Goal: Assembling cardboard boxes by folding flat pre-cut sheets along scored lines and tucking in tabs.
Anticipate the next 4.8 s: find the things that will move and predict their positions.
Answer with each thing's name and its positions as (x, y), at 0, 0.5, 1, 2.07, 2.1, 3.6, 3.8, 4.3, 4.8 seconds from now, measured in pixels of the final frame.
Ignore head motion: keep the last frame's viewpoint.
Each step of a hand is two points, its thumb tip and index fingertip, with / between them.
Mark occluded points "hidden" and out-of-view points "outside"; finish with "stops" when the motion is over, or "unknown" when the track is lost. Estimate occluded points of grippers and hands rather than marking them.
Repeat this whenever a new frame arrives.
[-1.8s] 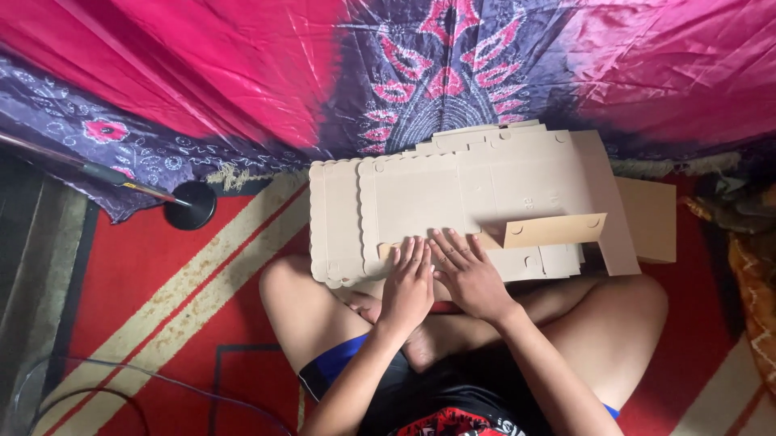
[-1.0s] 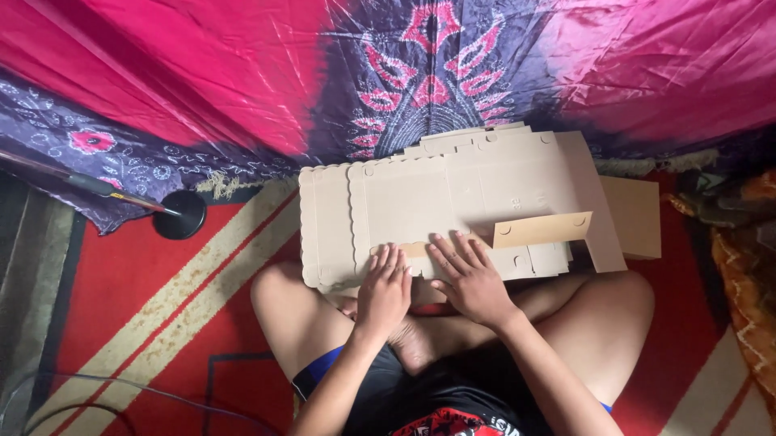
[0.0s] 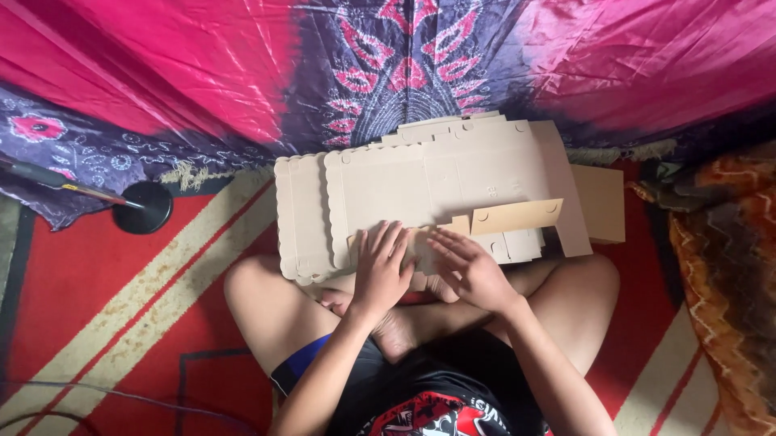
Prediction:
flat pre-cut cardboard box sheet: (449, 191) (449, 192) (432, 204) (419, 207) (412, 205) (356, 205) stops
left hand: (415, 259)/(410, 230) (384, 264)/(372, 239) (334, 262)/(340, 259) (386, 247)/(386, 242) (380, 245)/(379, 240) (454, 263)/(452, 232) (450, 264)/(452, 235) stops
right hand: (436, 268)/(426, 242) (480, 260)/(473, 244) (482, 258)/(474, 246) (537, 257)/(535, 242) (535, 253)/(533, 238) (470, 237)/(469, 226) (461, 247)/(463, 236) (459, 228)/(455, 206) (457, 250)/(454, 234)

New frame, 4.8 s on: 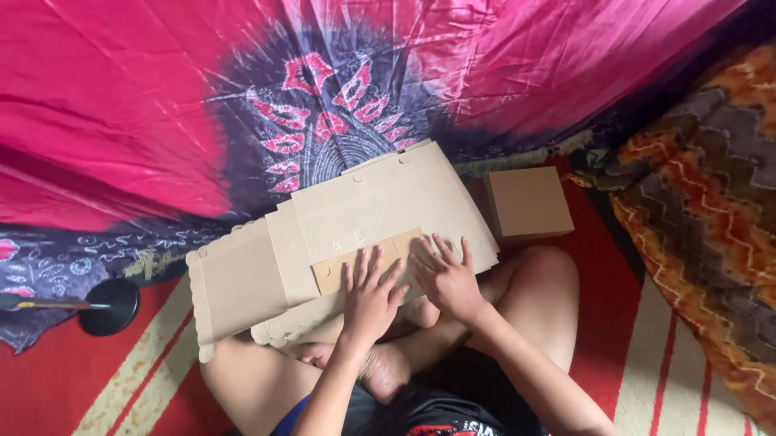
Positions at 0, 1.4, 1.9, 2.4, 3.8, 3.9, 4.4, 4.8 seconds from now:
left hand: (411, 287)/(404, 262) (428, 284)/(409, 249) (428, 293)/(406, 257) (417, 313)/(401, 274) (389, 313)/(384, 273) (385, 313)/(379, 275) (385, 311)/(389, 273) (393, 312)/(378, 274)
right hand: (417, 272)/(411, 259) (421, 269)/(415, 259) (419, 272)/(413, 260) (420, 281)/(414, 271) (397, 289)/(392, 279) (408, 287)/(402, 275) (402, 284)/(396, 275) (422, 279)/(417, 270)

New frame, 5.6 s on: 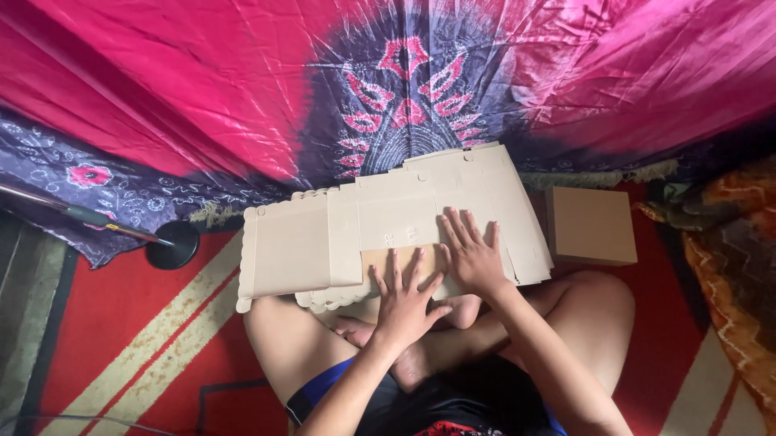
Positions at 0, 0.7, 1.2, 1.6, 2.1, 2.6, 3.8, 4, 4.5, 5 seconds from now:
right hand: (439, 247)/(441, 217) (415, 207)/(431, 179) (427, 193)/(432, 166) (442, 199)/(438, 172) (431, 223)/(431, 203) (448, 207)/(451, 191) (425, 214)/(427, 195) (431, 212)/(435, 192) (451, 209)/(453, 192) (448, 234)/(452, 210)

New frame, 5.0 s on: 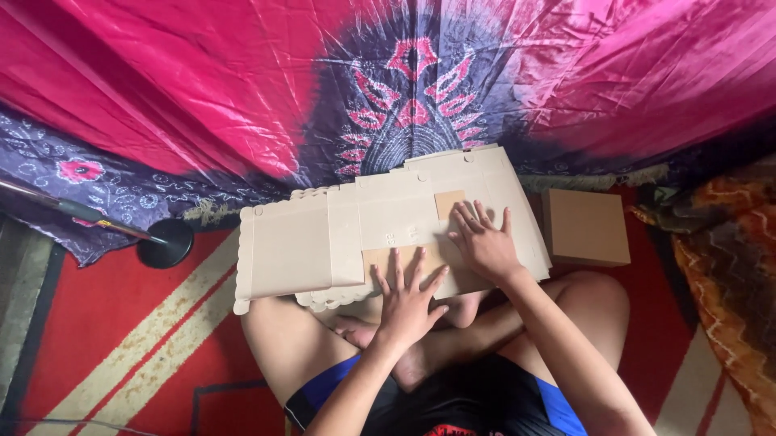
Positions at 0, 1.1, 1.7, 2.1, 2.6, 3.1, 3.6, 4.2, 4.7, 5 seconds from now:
flat pre-cut cardboard box sheet: (365, 235) (363, 235) (372, 235) (384, 231) (403, 233) (439, 232) (449, 231) (465, 216) (461, 218) (478, 226)
left hand: (447, 310)/(448, 269) (445, 309)/(447, 269) (446, 314)/(450, 270) (445, 319)/(442, 285) (424, 278)/(427, 229) (468, 282)/(468, 260) (333, 298)/(319, 288) (383, 279)/(386, 270) (371, 293)/(382, 273) (390, 305)/(392, 293)
right hand: (451, 233)/(454, 210) (453, 216)/(460, 198) (484, 261)/(494, 226) (480, 268)/(488, 237) (513, 272)/(511, 249) (570, 243)/(577, 221) (573, 241)/(593, 216) (462, 280)/(455, 266) (471, 280)/(457, 272) (481, 286)/(463, 278)

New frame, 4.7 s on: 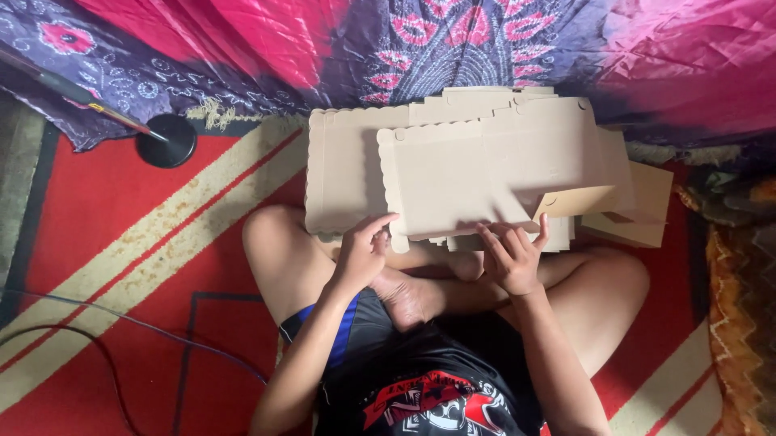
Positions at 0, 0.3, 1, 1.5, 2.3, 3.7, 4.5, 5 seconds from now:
flat pre-cut cardboard box sheet: (500, 171) (518, 184) (554, 176) (557, 178) (553, 184) stops
left hand: (385, 235)/(401, 217) (404, 251)/(407, 239) (435, 227)/(434, 211) (437, 212)/(433, 213) (443, 223)/(436, 228) (444, 236)/(444, 229) (448, 233)/(447, 227) (445, 240)/(457, 224)
right hand: (493, 239)/(480, 228) (504, 248)/(487, 236) (539, 234)/(519, 227) (538, 231)/(518, 227) (487, 239)/(477, 230) (472, 239)/(474, 227) (468, 234)/(473, 231) (464, 231)/(472, 226)

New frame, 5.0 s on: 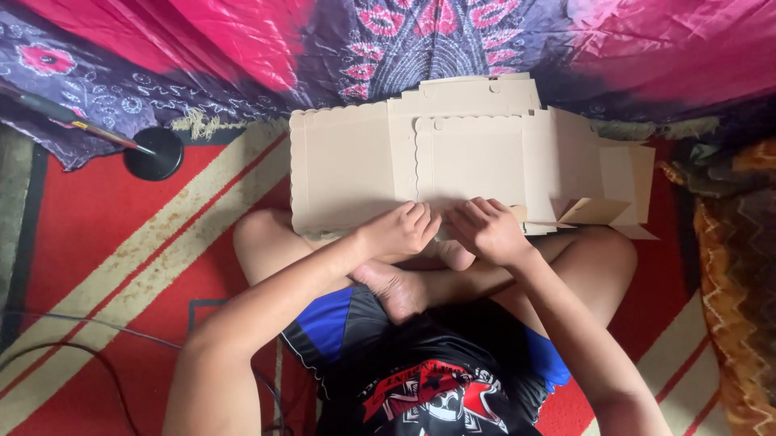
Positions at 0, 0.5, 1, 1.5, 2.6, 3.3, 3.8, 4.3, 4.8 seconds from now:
flat pre-cut cardboard box sheet: (531, 170) (521, 166) (503, 153) (501, 167) (480, 167) (477, 163) (478, 164) (476, 167) (478, 158)
left hand: (428, 231)/(439, 215) (435, 206)/(430, 207) (416, 198)/(408, 205) (399, 230)/(395, 237) (395, 236)/(395, 242) (396, 239)/(400, 243) (401, 242)/(405, 245) (402, 242)/(405, 246) (411, 223)/(420, 219)
right hand: (447, 221)/(454, 215) (461, 208)/(463, 210) (497, 190)/(497, 197) (474, 217)/(469, 216) (481, 233)/(462, 222) (462, 231)/(448, 227) (469, 233)/(461, 229) (460, 238)/(451, 235) (500, 227)/(498, 213)

